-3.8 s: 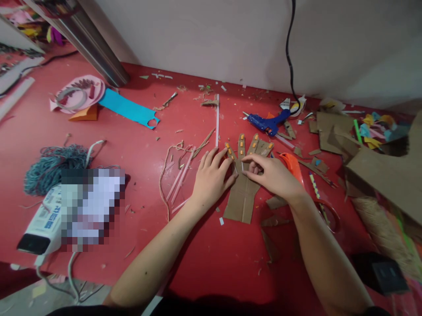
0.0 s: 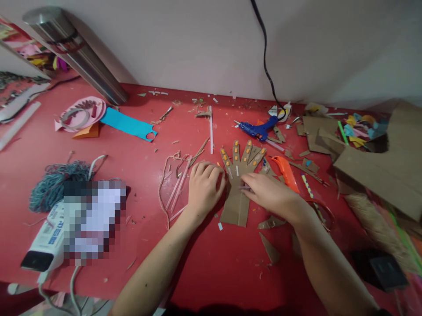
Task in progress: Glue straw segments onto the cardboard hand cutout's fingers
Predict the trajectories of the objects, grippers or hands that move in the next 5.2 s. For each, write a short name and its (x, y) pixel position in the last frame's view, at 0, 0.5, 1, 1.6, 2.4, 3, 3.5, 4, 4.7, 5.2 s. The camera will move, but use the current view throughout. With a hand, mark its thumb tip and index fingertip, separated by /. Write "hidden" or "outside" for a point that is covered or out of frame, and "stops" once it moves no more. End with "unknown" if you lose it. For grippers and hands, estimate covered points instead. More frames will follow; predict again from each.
blue hot glue gun: (257, 131) (257, 131) (256, 131) (276, 119) (262, 163) (258, 162) stops
cardboard hand cutout: (238, 183) (239, 182) (241, 177) (237, 174) stops
left hand: (223, 174)/(224, 175) (247, 198)/(235, 185) (248, 198)/(246, 189) (244, 193)/(244, 188) (237, 189)/(238, 187) (241, 195)/(240, 194) stops
right hand: (243, 190)/(245, 190) (241, 190)/(234, 185) (267, 127)/(250, 124) (271, 125)/(269, 120) (263, 164)/(271, 168) (256, 162)/(267, 168) (255, 163)/(269, 167) (256, 162)/(270, 167) (257, 161)/(270, 166) (260, 162)/(270, 166)

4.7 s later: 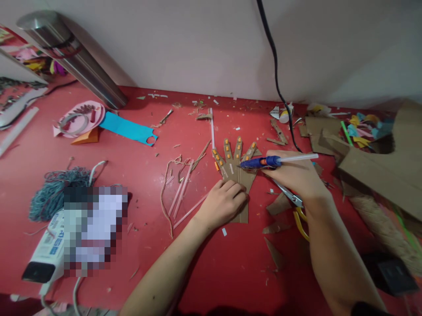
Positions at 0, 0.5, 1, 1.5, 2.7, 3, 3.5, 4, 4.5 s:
right hand: (261, 164)/(274, 169) (263, 165)/(274, 170) (262, 167)/(265, 170) (263, 167)/(269, 171) (262, 166)/(272, 171) (262, 167)/(271, 173) (263, 165)/(274, 169) (263, 167)/(269, 172) (263, 170)/(265, 172)

